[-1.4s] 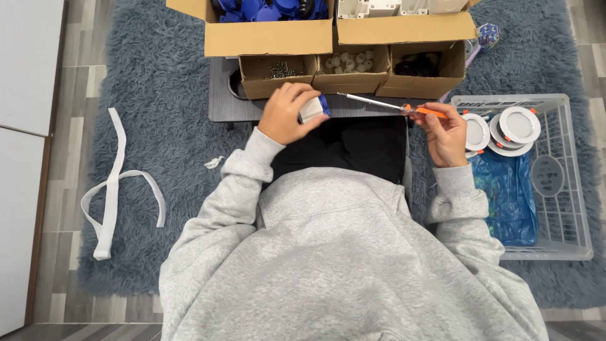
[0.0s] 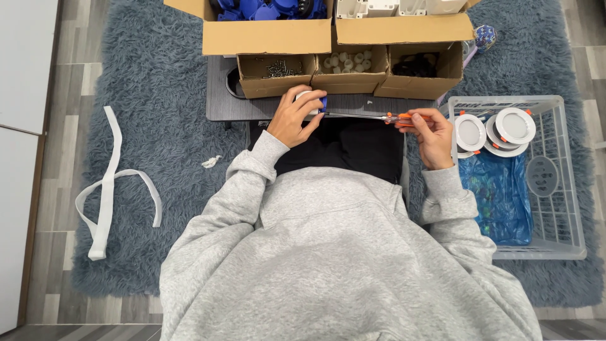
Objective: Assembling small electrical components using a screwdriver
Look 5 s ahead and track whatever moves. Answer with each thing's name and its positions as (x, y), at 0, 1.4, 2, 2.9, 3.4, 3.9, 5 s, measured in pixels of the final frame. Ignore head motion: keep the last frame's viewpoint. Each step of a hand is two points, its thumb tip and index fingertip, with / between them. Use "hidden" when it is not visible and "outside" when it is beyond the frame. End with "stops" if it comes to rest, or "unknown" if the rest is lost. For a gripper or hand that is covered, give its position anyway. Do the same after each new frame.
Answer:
orange-handled screwdriver: (381, 117) (378, 118) (378, 121) (382, 121) (388, 119) (392, 111) (380, 122)
left hand: (323, 113)/(323, 107) (319, 113)/(325, 107) (319, 114)/(324, 108) (324, 109)/(327, 107) (313, 94)/(319, 90) (300, 92)/(307, 84) (325, 119)/(322, 111)
right hand: (417, 115)/(412, 111) (404, 116)/(404, 110) (403, 118)/(401, 113) (411, 118)/(406, 114) (415, 117)/(410, 113) stops

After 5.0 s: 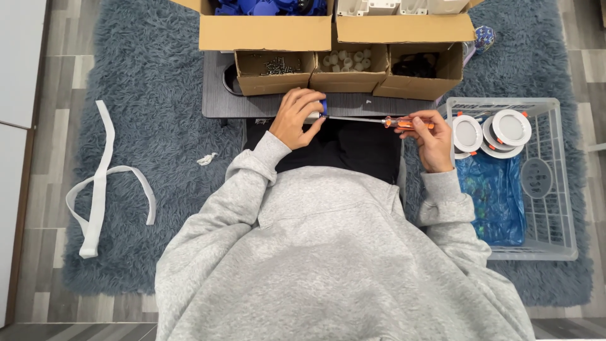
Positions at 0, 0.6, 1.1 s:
right hand: (419, 118)/(415, 114) (416, 115)/(406, 114) (411, 116)/(399, 116)

